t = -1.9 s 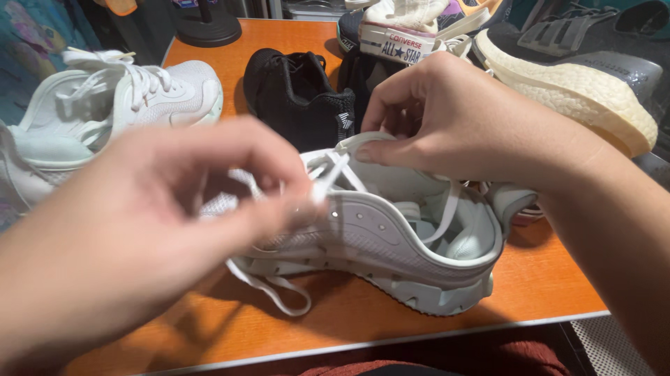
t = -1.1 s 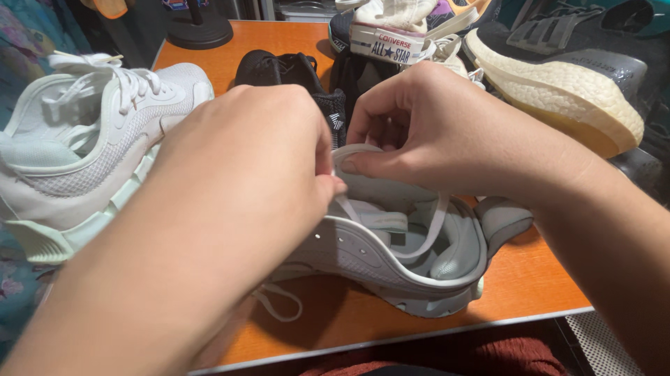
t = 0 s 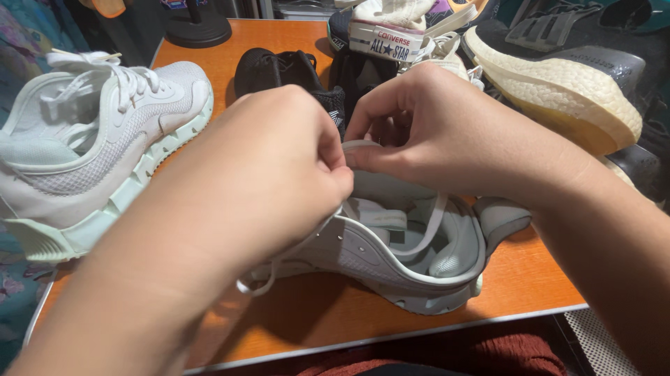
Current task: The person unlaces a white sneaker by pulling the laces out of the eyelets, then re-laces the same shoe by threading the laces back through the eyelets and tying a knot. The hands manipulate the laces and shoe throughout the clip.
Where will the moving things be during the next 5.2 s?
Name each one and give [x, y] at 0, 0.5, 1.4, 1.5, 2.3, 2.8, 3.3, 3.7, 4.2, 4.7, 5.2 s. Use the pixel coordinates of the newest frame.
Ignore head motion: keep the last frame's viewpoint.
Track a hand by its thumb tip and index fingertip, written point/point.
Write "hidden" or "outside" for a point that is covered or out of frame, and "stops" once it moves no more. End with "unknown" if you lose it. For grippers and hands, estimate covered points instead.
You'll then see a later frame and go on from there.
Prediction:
white and mint sneaker: [351, 235] [364, 240] [370, 246] [365, 241] [358, 238] [365, 245] [346, 231] [344, 234] [348, 238] stops
white shoelace: [333, 214] [347, 249] [365, 252] [363, 246] [319, 257] [276, 243] [283, 248] [279, 219] [285, 231] [285, 227] [296, 185]
left hand: [335, 176]/[326, 178] [344, 200]/[332, 201] [340, 215]/[325, 215] [331, 208]/[317, 214] [341, 190]/[331, 186] [298, 169]/[327, 189] [223, 121]/[229, 131] [257, 158]/[220, 118] [267, 208]/[254, 203] [278, 212]/[266, 202] [306, 189]/[290, 214]
right hand: [355, 163]/[357, 165] [359, 177]/[333, 173] [328, 184]/[341, 170] [327, 167]/[340, 166] [360, 103]/[336, 89] [345, 175]/[328, 166] [335, 156]/[351, 158] [344, 172]/[342, 152] [326, 207]/[299, 215] [319, 227]/[310, 216] [304, 150]/[321, 145]

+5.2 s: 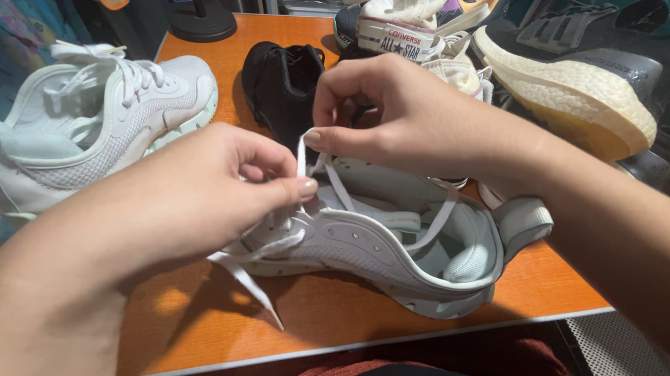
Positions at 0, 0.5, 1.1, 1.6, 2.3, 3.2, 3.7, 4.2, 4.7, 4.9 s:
white and mint sneaker: [354, 236] [347, 243] [348, 241] [355, 235] [350, 232] [341, 243] [344, 240] [350, 236] [347, 237] [341, 241]
white shoelace: [301, 183] [290, 184] [339, 150] [347, 92] [352, 141] [354, 152] [337, 146] [335, 153] [304, 153] [303, 155]
left hand: [311, 187]/[295, 212] [320, 77]/[324, 90] [347, 185]/[321, 196] outside/[371, 1] [328, 188]/[313, 202] [313, 203]/[303, 209] [277, 82]/[278, 111] [330, 177]/[310, 168] [278, 119]/[289, 117] [270, 117]/[280, 114]
right hand: [310, 147]/[328, 142] [330, 213]/[309, 199] outside/[449, 21] [352, 189]/[304, 162] [385, 124]/[391, 120] [336, 263]/[342, 239] [340, 224]/[351, 223] [371, 184]/[384, 167] [375, 200]/[302, 198] [371, 201]/[330, 196]

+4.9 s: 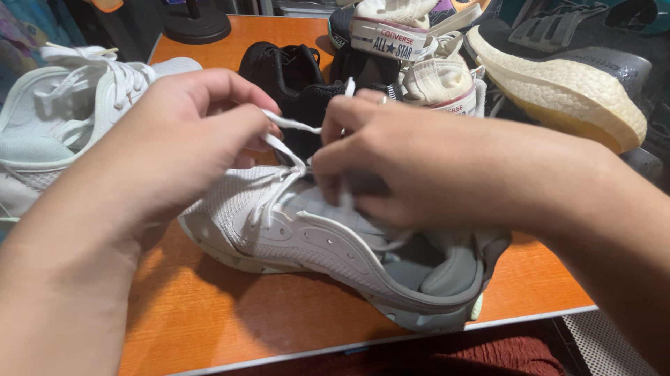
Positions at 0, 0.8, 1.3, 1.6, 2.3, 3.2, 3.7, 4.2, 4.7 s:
white shoelace: [295, 159] [323, 145] [344, 200] [335, 194] [311, 177] [296, 169] [282, 157] [295, 185] [309, 183]
left hand: [262, 121]/[272, 118] [333, 66]/[363, 45] [303, 200]/[283, 187] [295, 192]/[275, 187] [297, 165]/[284, 172] [303, 176]/[280, 157] [221, 89]/[231, 104] [278, 174]/[259, 169] [294, 182]/[294, 169]
right hand: [364, 204]/[323, 200] [384, 153]/[347, 109] [550, 128]/[554, 134] [382, 140]/[374, 127] [332, 172]/[333, 155] [318, 176]/[318, 166] [331, 170]/[329, 157] [326, 175]/[323, 164] [337, 169]/[328, 155]

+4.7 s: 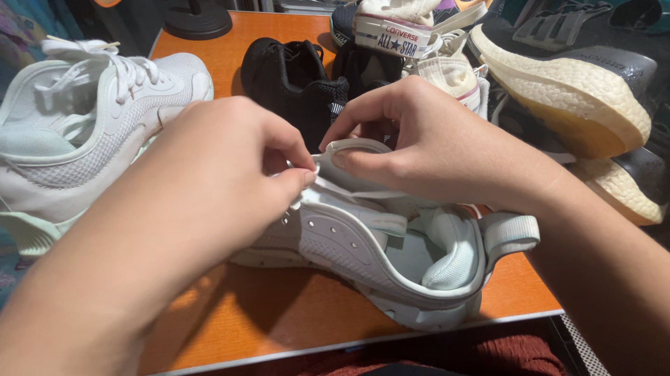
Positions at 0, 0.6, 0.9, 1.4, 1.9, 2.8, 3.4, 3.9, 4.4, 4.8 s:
white shoelace: [312, 178] [228, 202] [282, 186] [304, 172] [262, 191] [285, 174] [302, 177] [314, 140] [287, 178] [245, 199]
left hand: [297, 177]/[297, 164] [194, 114]/[191, 114] [262, 182]/[240, 164] [320, 164]/[297, 142] [241, 137]/[222, 87] [271, 190]/[260, 189] [296, 179]/[285, 180] [281, 188]/[276, 191] [274, 191]/[270, 190] [251, 172]/[225, 145]
right hand: [341, 164]/[331, 150] [343, 161]/[335, 149] [341, 165]/[336, 154] [343, 164]/[333, 154] [338, 172]/[335, 151] [314, 184]/[314, 153] [355, 228]/[355, 199] [411, 53]/[425, 44] [321, 179]/[324, 159] [330, 172]/[336, 162]

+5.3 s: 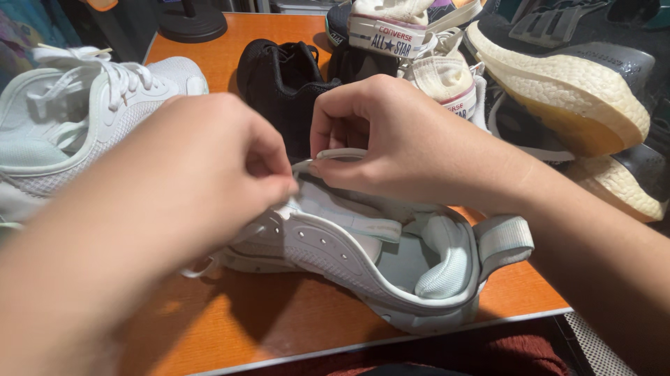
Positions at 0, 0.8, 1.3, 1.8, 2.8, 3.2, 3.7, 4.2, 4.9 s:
white shoelace: [285, 204] [298, 169] [224, 207] [290, 171] [234, 214] [291, 168] [198, 208] [207, 226] [195, 228]
left hand: [274, 196]/[264, 200] [297, 193]/[270, 180] [166, 211]/[148, 192] [290, 196]/[254, 179] [271, 168]/[254, 157] [265, 166]/[261, 165] [220, 182]/[212, 175] [284, 160]/[257, 158] [207, 154]/[194, 71]
right hand: [321, 171]/[336, 167] [324, 173]/[339, 168] [321, 171]/[333, 165] [316, 174]/[338, 166] [322, 173]/[333, 165] [321, 170]/[337, 164] [315, 167]/[332, 161] [319, 170]/[334, 165] [316, 175]/[322, 165]

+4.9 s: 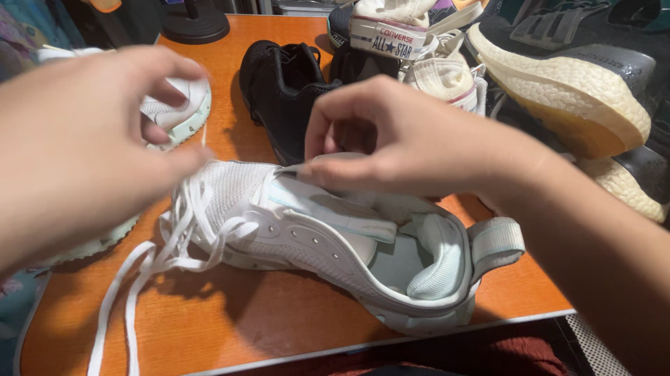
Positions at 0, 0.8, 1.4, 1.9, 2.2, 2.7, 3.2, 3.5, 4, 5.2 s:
white and mint sneaker: [321, 243] [320, 244] [319, 242] [321, 246] [319, 243] [330, 233] [323, 232] [317, 245] [319, 245] [327, 236]
white shoelace: [194, 230] [218, 237] [220, 229] [251, 212] [219, 226] [268, 182] [268, 177] [265, 183] [279, 180] [284, 170]
left hand: [206, 157]/[194, 75] [219, 203]/[226, 214] [212, 205]/[239, 201] [251, 201]/[244, 214] [264, 146]/[266, 157] [282, 151]/[274, 169] [275, 160]/[277, 161] [306, 81]/[306, 86] [291, 115]/[278, 166] [290, 161]/[286, 157]
right hand: [314, 177]/[320, 167] [268, 180]/[267, 167] [276, 208]/[265, 197] [282, 129]/[296, 119] [296, 218]/[254, 198] [339, 55]/[338, 39] [331, 43]/[349, 31] [302, 185]/[262, 165] [334, 79]/[337, 109] [337, 214]/[302, 198]

